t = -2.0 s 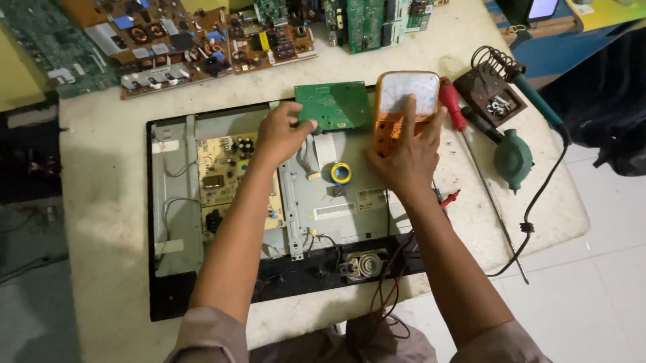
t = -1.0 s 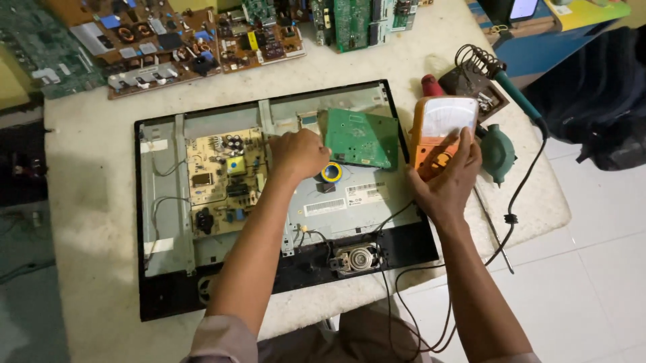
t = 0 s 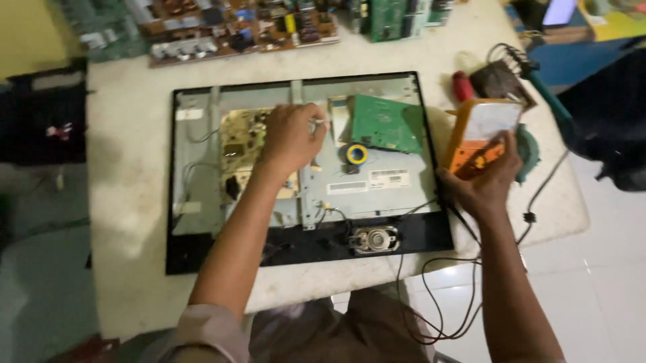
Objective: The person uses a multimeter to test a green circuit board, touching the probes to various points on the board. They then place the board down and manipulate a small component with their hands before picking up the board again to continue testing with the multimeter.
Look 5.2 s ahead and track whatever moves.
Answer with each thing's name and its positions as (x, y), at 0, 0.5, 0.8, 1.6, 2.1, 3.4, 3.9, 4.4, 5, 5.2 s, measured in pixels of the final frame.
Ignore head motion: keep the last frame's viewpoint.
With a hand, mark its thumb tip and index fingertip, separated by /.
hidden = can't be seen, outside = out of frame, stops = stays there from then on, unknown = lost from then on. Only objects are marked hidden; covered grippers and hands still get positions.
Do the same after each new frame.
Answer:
small screwdriver: hidden hidden hidden hidden hidden hidden (458, 198) (469, 204) (462, 222) (462, 221)
left hand: (322, 128)/(323, 120) (225, 187)/(222, 176) (223, 214)/(219, 205) (258, 229)/(253, 216) (255, 226)/(251, 213) (248, 235)/(250, 228) (253, 232)/(253, 229) (252, 229)/(252, 226) stops
right hand: (444, 171)/(502, 136) (441, 180)/(499, 144) (484, 181)/(517, 160) (524, 257)/(535, 251) (554, 247)/(553, 245) (452, 200)/(459, 199) (453, 210)/(465, 213) (463, 209)/(472, 197) (463, 237)/(462, 212) (462, 228)/(466, 217)

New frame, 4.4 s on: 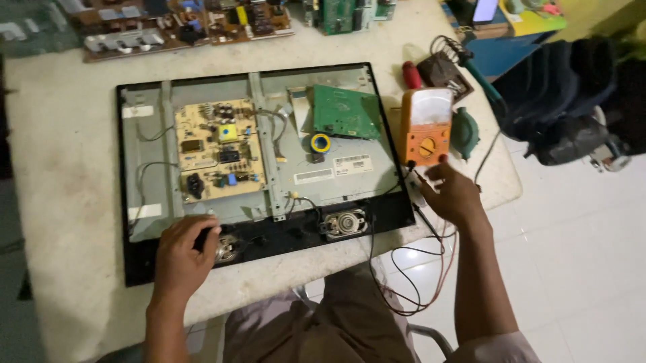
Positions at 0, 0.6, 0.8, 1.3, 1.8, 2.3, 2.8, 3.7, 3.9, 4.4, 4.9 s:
small screwdriver: (426, 182) (421, 199) (421, 199) (427, 207) (468, 229) (339, 177) (162, 173) (144, 185) (114, 178) (116, 184) hidden
left hand: (220, 226)/(220, 223) (217, 228)/(216, 223) (219, 228)/(216, 222) (219, 226)/(217, 221) (212, 223)/(209, 218) (188, 210)/(188, 199) (185, 210)/(172, 186) (178, 206)/(176, 188) (135, 202)/(123, 169) (137, 179)/(152, 186) (129, 177)/(151, 178)
right hand: (421, 186)/(428, 175) (424, 213)/(421, 191) (422, 205)/(425, 195) (429, 216)/(434, 212) (469, 237)/(473, 226) (358, 179)/(381, 158) (143, 182)/(114, 155) (127, 191)/(92, 170) (93, 180)/(87, 157) (95, 181)/(77, 171) (98, 180)/(75, 171)

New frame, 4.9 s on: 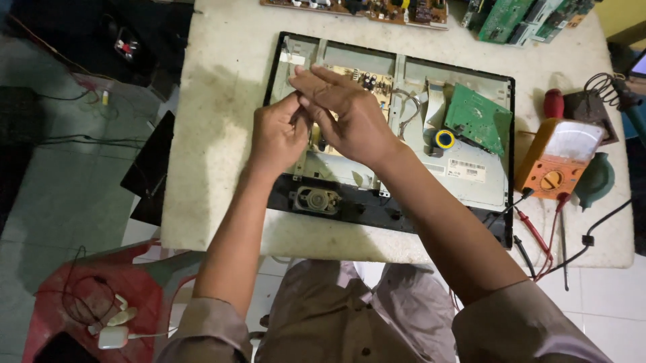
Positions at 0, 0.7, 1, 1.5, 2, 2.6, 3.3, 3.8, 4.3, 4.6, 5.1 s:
small screwdriver: hidden hidden hidden hidden hidden hidden hidden (314, 114) (314, 110) (319, 111) (484, 170)
left hand: (301, 108)/(316, 115) (299, 112)/(304, 131) (303, 114)/(311, 128) (319, 106)/(314, 109) (325, 102)/(318, 106) (315, 105)/(303, 115) (307, 101)/(311, 122) (309, 145)/(313, 136) (306, 146)/(296, 157) (301, 151)/(299, 158) (314, 142)/(306, 147)
right hand: (300, 99)/(288, 86) (289, 105)/(281, 83) (299, 105)/(291, 81) (308, 105)/(297, 108) (309, 96)/(300, 72) (299, 101)/(287, 70) (306, 106)/(306, 78) (313, 111)/(306, 81) (309, 114)/(306, 79) (332, 120)/(314, 87) (486, 166)/(532, 150)

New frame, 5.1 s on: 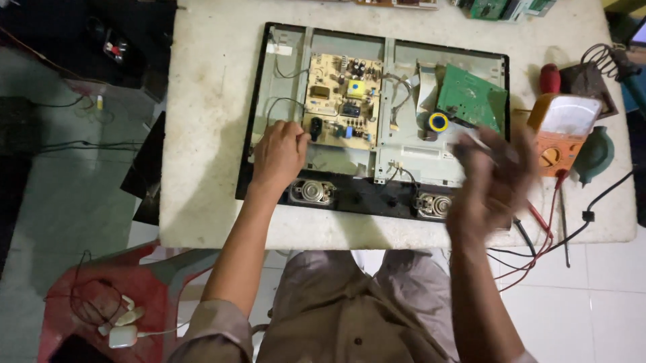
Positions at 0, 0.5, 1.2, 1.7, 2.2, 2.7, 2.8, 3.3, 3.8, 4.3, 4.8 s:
small screwdriver: (474, 153) (569, 263) (521, 243) (474, 179) hidden hidden hidden (446, 188) hidden hidden hidden
left hand: (305, 135)/(298, 140) (315, 191)/(316, 189) (308, 156)/(305, 135) (304, 144)/(302, 138) (304, 146)/(308, 137) (299, 138)/(304, 132) (297, 124)/(297, 121) (303, 76)/(301, 74) (300, 76)/(300, 78) (299, 72)/(296, 75) (302, 73)/(297, 74)
right hand: (476, 149)/(522, 129) (584, 267)/(620, 270) (512, 230)/(545, 230) (471, 179)/(505, 166) (370, 18)/outside (417, 58)/(415, 54) (418, 123)/(419, 120) (383, 135)/(397, 133) (374, 134)/(400, 126) (373, 133)/(398, 118) (377, 131)/(398, 118)

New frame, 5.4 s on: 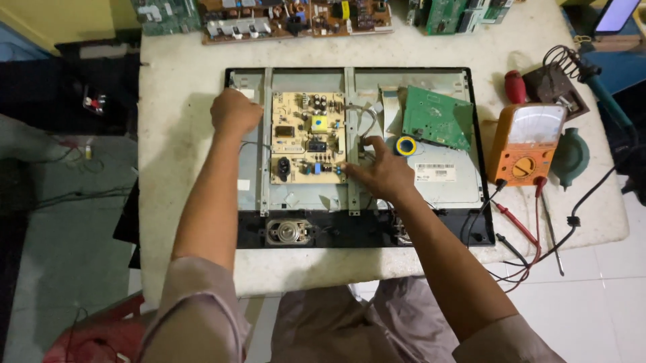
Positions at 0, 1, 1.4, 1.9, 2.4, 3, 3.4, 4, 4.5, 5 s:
left hand: (251, 110)/(244, 109) (271, 148)/(269, 149) (275, 148)/(266, 150) (274, 147)/(263, 150) (276, 147)/(260, 155) (267, 145)/(263, 147) (266, 147)/(265, 146) (246, 147)/(241, 125) (227, 240)/(208, 222) (257, 259)/(223, 234)
right hand: (344, 171)/(363, 149) (344, 169)/(365, 149) (344, 168)/(366, 148) (343, 168)/(365, 149) (342, 170)/(365, 149) (345, 168)/(366, 146) (345, 169)/(366, 148) (342, 170)/(365, 149) (406, 247)/(418, 224) (439, 251)/(452, 240)

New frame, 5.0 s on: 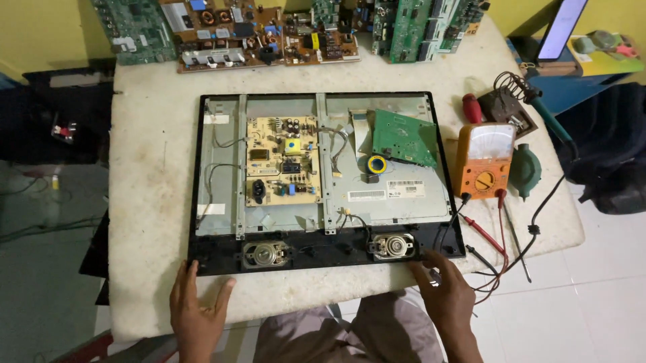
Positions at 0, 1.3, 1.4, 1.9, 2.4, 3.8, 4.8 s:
beige power supply board with green underside: (284, 160) (284, 160) (284, 160) (284, 160) (277, 131) (313, 75) (347, 188)
small screwdriver: (434, 276) (427, 211) (426, 204) (380, 174) (307, 176) (307, 176) hidden
left hand: (231, 284)/(196, 261) (239, 249)/(204, 237) (239, 249)/(204, 237) (236, 249)/(203, 235) (233, 252)/(204, 237) (229, 253)/(203, 239) (317, 189)/(321, 192)
right hand: (413, 266)/(424, 254) (413, 199)/(408, 180) (392, 180)/(386, 159) (373, 165)/(363, 147) (281, 189)/(262, 144) (338, 85)/(343, 86) (377, 233)/(376, 213)

